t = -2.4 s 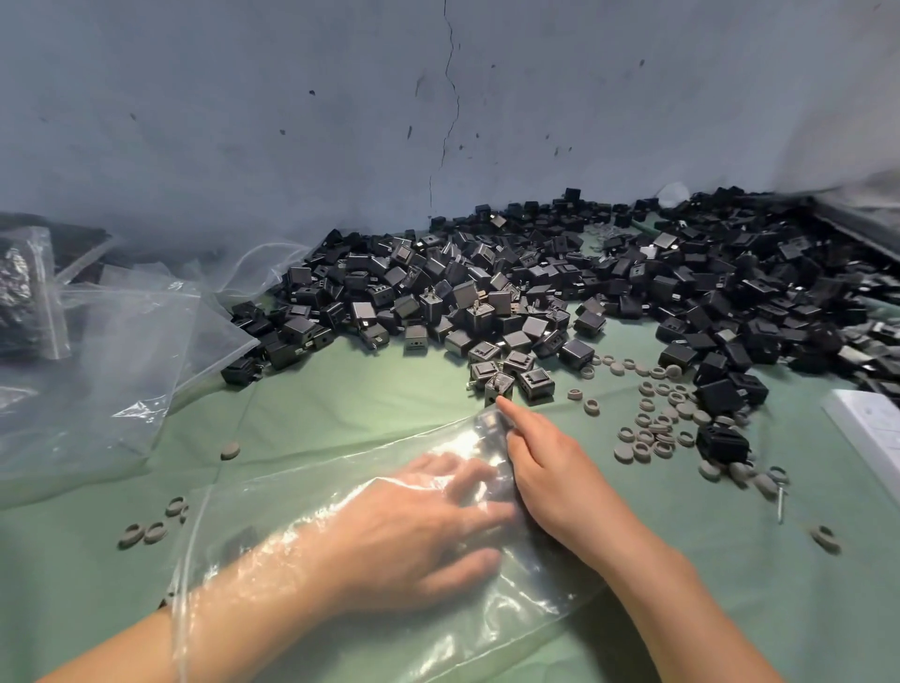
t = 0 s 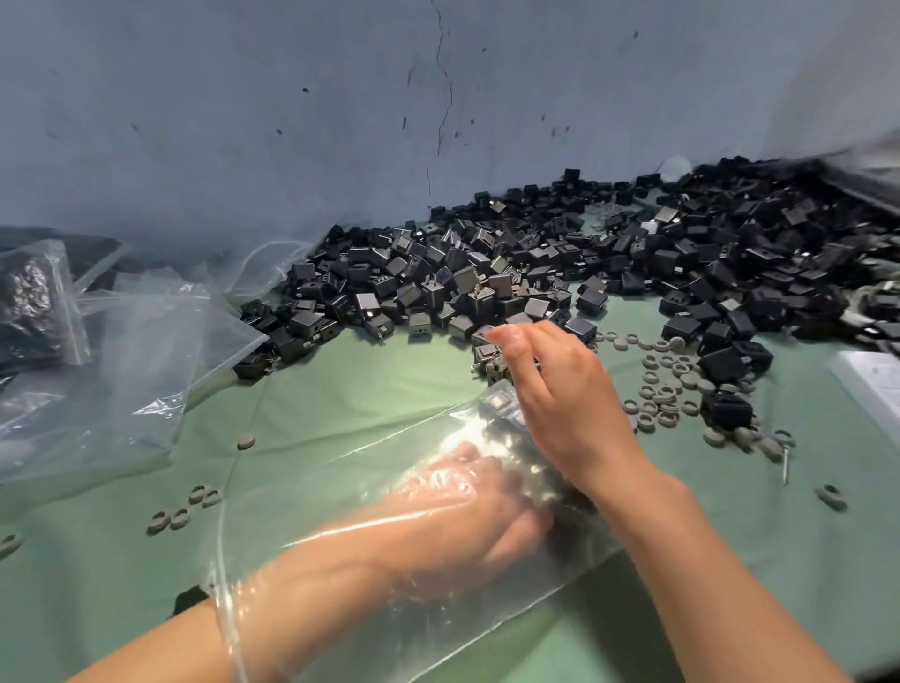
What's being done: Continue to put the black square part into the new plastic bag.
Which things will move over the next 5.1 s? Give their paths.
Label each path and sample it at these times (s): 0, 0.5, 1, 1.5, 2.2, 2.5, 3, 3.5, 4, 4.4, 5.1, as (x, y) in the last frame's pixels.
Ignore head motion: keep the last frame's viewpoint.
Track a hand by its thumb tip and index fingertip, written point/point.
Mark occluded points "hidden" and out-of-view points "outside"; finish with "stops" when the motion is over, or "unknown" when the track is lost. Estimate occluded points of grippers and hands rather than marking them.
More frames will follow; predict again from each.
clear zip plastic bag: (415, 542) (415, 534) (410, 539) (413, 540) (382, 516) (398, 475) (398, 475) (398, 475) (398, 475) (398, 475) (441, 509)
handful of black square parts: hidden hidden hidden hidden (278, 336) (278, 336) (309, 322) (320, 348) (248, 348) (213, 420) (170, 421)
black square part: hidden hidden hidden hidden hidden hidden hidden hidden (314, 416) (314, 416) (171, 407)
left hand: (538, 503)/(494, 530) (585, 554)/(578, 523) (582, 540)/(578, 530) (599, 524)/(589, 512) (140, 447)/(166, 453) (323, 355)/(262, 332) (343, 331)/(315, 310) (354, 357)/(335, 328) (251, 312)/(268, 339) (205, 361)/(230, 380) (171, 366)/(184, 384)
right hand: (509, 332)/(485, 346) (533, 353)/(520, 374) (545, 366)/(517, 373) (543, 357)/(520, 370) (430, 397)/(431, 399) (403, 372)/(402, 369) (403, 361)/(397, 367) (389, 378)/(382, 383) (328, 429)/(307, 412) (295, 540)/(186, 573) (296, 478)/(281, 503)

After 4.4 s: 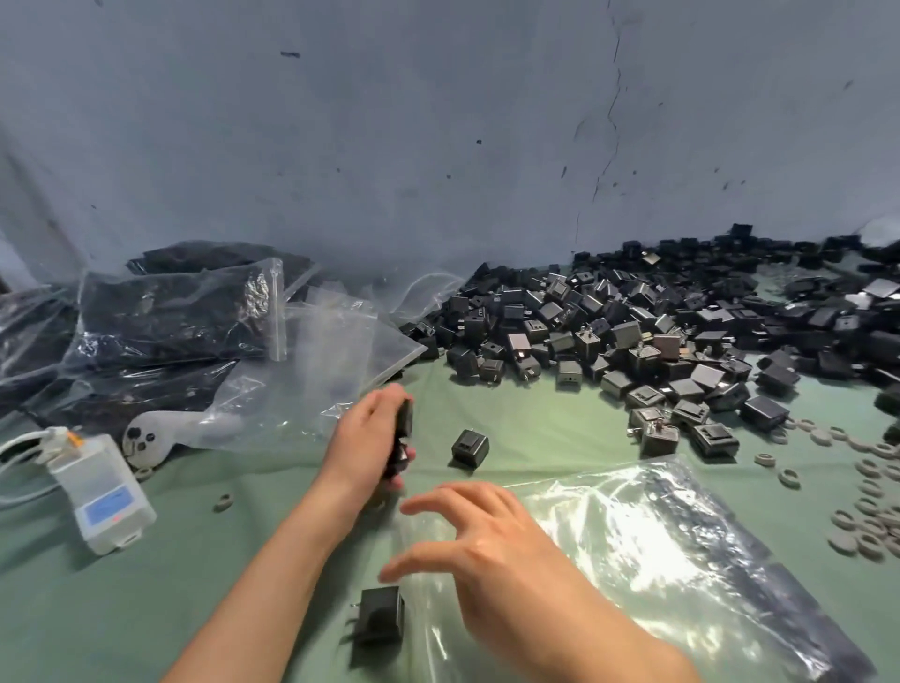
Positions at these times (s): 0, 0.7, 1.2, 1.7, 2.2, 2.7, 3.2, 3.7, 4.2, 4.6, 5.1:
clear zip plastic bag: (619, 577) (631, 589) (628, 598) (599, 610) (601, 610) (611, 607) (612, 604) (608, 604) (617, 604) (612, 609) (613, 614)
handful of black square parts: (399, 437) (378, 433) (450, 563) (518, 576) (518, 576) (521, 562) (523, 560) (530, 556) (547, 561) (553, 569) (550, 570)
black square part: (378, 615) (378, 615) (377, 617) (376, 619) (439, 529) (473, 527) (484, 517) hidden hidden hidden hidden
black square part: (470, 449) (383, 421) hidden hidden hidden hidden hidden hidden hidden hidden hidden
left hand: (397, 382)/(414, 402) (388, 385)/(393, 403) (449, 512)/(478, 491) (405, 619)/(410, 579) (441, 530)/(437, 512) (465, 548)/(475, 520) (476, 523)/(486, 493) (509, 537)/(506, 483) (524, 544)/(536, 505) (533, 547)/(534, 558) (531, 551)/(545, 520)
right hand: (463, 573)/(374, 576) (482, 515)/(467, 535) (473, 513)/(455, 523) (539, 455)/(508, 423) (581, 468)/(555, 454) (531, 505)/(513, 487) (543, 496)/(522, 470) (544, 508)/(521, 498) (558, 503)/(540, 505) (558, 511)/(541, 504) (552, 509)/(537, 505)

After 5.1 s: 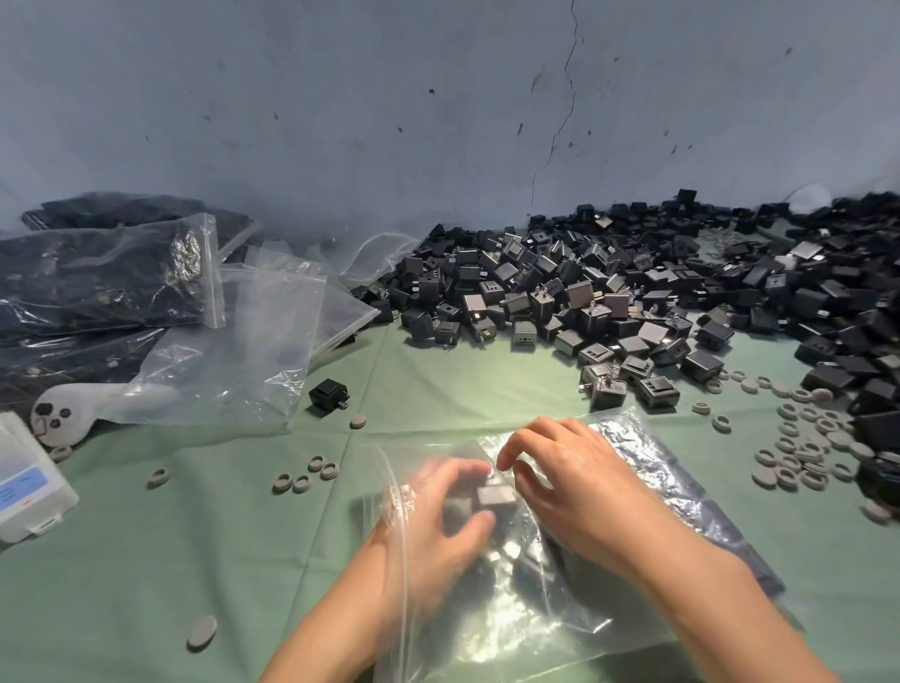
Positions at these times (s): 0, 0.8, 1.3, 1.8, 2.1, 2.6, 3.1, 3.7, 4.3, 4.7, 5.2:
clear zip plastic bag: (562, 556) (557, 555) (556, 559) (558, 559) (553, 562) (562, 560) (551, 556) (546, 538) (539, 537) (538, 531) (541, 529)
handful of black square parts: (503, 521) (508, 512) (511, 521) (516, 521) (511, 516) (528, 514) (531, 506) (547, 483) (576, 485) (593, 473) (616, 459)
left hand: (485, 504)/(499, 473) (485, 475)/(489, 433) (544, 581)/(546, 503) (563, 584)/(540, 544) (554, 570)/(539, 549) (562, 576)/(574, 539) (554, 553)/(561, 514) (563, 523)/(548, 445) (554, 520)/(543, 487) (590, 508)/(587, 479) (626, 502)/(604, 486)
right hand: (506, 464)/(491, 460) (515, 462)/(498, 458) (524, 448)/(505, 441) (525, 445)/(506, 441) (529, 461)/(510, 443) (529, 500)/(536, 487) (580, 420)/(564, 413) (614, 412)/(591, 396) (633, 407)/(613, 389) (639, 408)/(614, 392) (653, 409)/(627, 392)

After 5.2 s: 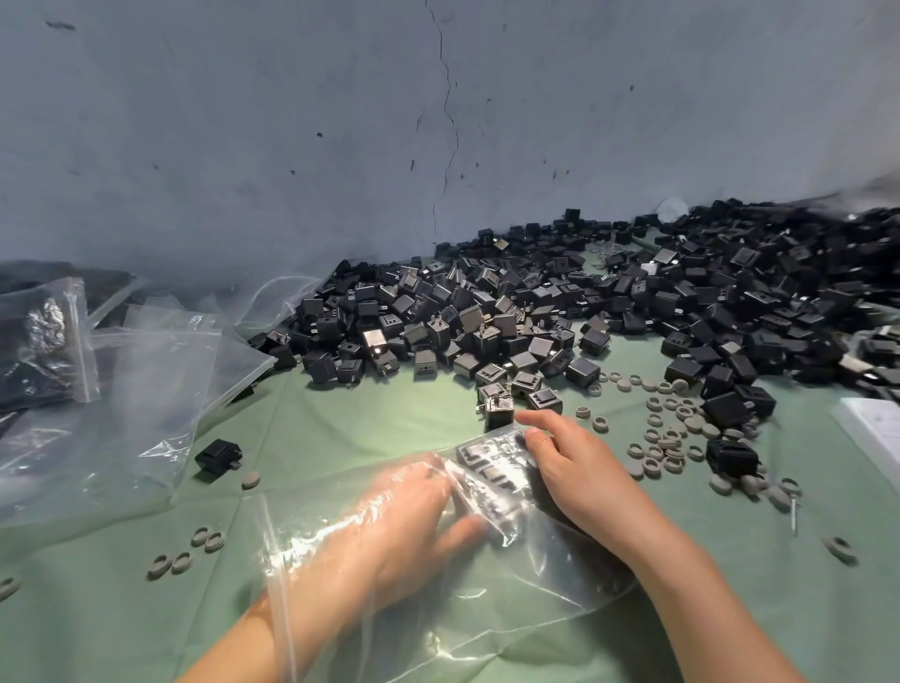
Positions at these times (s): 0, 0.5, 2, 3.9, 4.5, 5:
clear zip plastic bag: (436, 560) (433, 561) (439, 568) (416, 582) (412, 577) (413, 575)
handful of black square parts: (492, 479) (505, 484) (516, 505) (506, 504) stops
left hand: (504, 519)/(493, 505) (481, 513)/(486, 486) (537, 595)/(532, 561) (412, 583)/(418, 513) (462, 589)/(495, 545) (536, 618)/(522, 571)
right hand: (529, 423)/(510, 409) (541, 450)/(510, 424) (570, 435)/(560, 424) (531, 433)/(528, 397) (570, 417)/(562, 388) (565, 421)/(555, 395)

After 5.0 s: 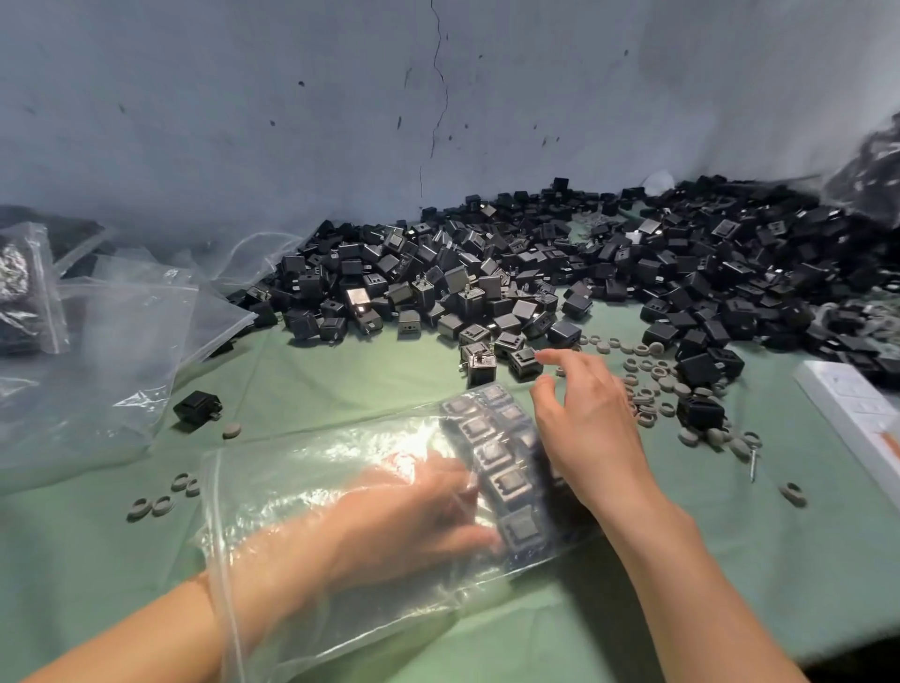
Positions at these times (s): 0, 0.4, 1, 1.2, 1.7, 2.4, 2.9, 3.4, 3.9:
clear zip plastic bag: (394, 521) (385, 521) (399, 502) (399, 502) (399, 502) (399, 502) (399, 502) (399, 502) (432, 530)
handful of black square parts: hidden (317, 320) (317, 320) (333, 308) (348, 308) (245, 330) (272, 454) (373, 435) (397, 457)
black square part: hidden hidden hidden hidden hidden hidden (172, 408) (153, 536) (266, 519)
black square part: hidden hidden hidden hidden hidden hidden hidden (398, 458) (423, 479)
left hand: (511, 549)/(499, 513) (401, 512)/(371, 538) (367, 335)/(327, 289) (394, 321)/(338, 291) (388, 308)/(370, 268) (229, 269)/(283, 301) (207, 390)/(188, 371) (182, 553)/(143, 516) (241, 508)/(253, 481)
right hand: (545, 374)/(537, 351) (496, 377)/(482, 355) (458, 339)/(446, 322) (462, 333)/(449, 317) (452, 333)/(438, 320) (425, 331)/(401, 311) (311, 399)/(284, 391) (399, 379)/(378, 367) (426, 397)/(403, 382)

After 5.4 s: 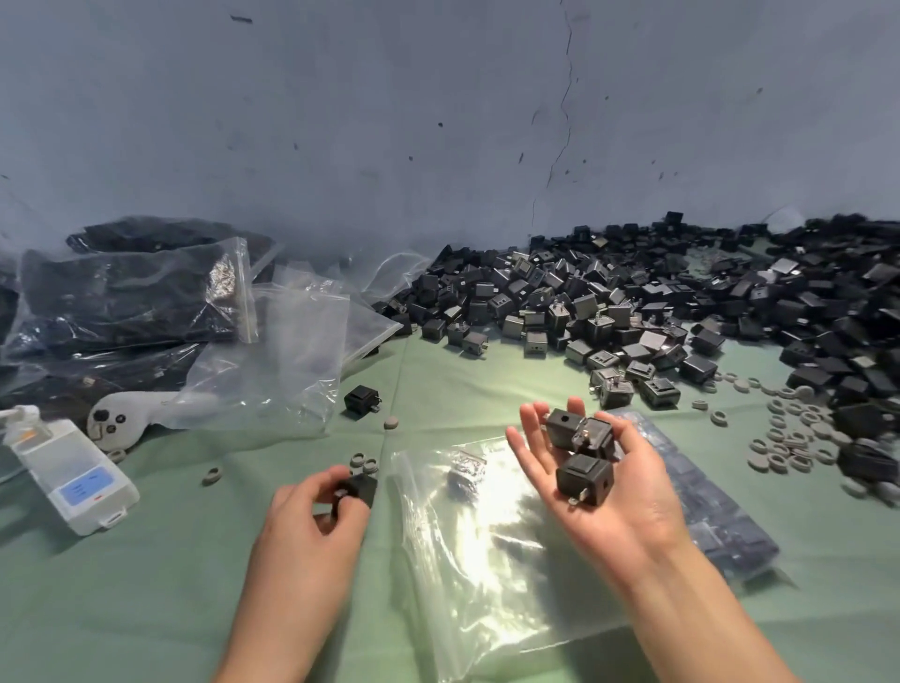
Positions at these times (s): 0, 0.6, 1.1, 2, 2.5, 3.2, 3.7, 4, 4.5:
clear zip plastic bag: (562, 542) (571, 554) (570, 537) (623, 520) (623, 520) (582, 536) (573, 530) (582, 538) (598, 534)
handful of black square parts: (582, 451) (608, 437) (604, 421) (539, 450) (596, 453) (565, 422) (560, 415) (551, 428) (497, 500)
black square part: (465, 472) (465, 472) (465, 472) (465, 472) (465, 472) (482, 458) (494, 448) (492, 452) hidden
black square part: (356, 493) (463, 512) (480, 492) (488, 495) (493, 497) hidden hidden hidden hidden
black square part: (584, 479) (608, 462) (604, 448) (541, 490) (397, 524) (507, 517) (510, 506) (514, 519) hidden
black square part: (565, 428) (592, 412) (588, 398) (521, 431) (578, 443) (549, 414) (544, 406) (536, 415) (459, 471)
left hand: (355, 492)/(362, 465) (477, 551)/(467, 496) (485, 507)/(498, 475) (561, 509)/(538, 469) (405, 545)/(400, 514) (519, 544)/(497, 463) (517, 526)/(505, 446) (465, 511)/(462, 481) (476, 486)/(468, 449)
right hand: (591, 408)/(570, 397) (620, 395)/(600, 381) (614, 378)/(595, 365) (548, 410)/(525, 401) (599, 420)/(575, 414) (566, 391)/(548, 384) (560, 375)/(544, 383) (536, 396)/(530, 390) (472, 436)/(427, 472)

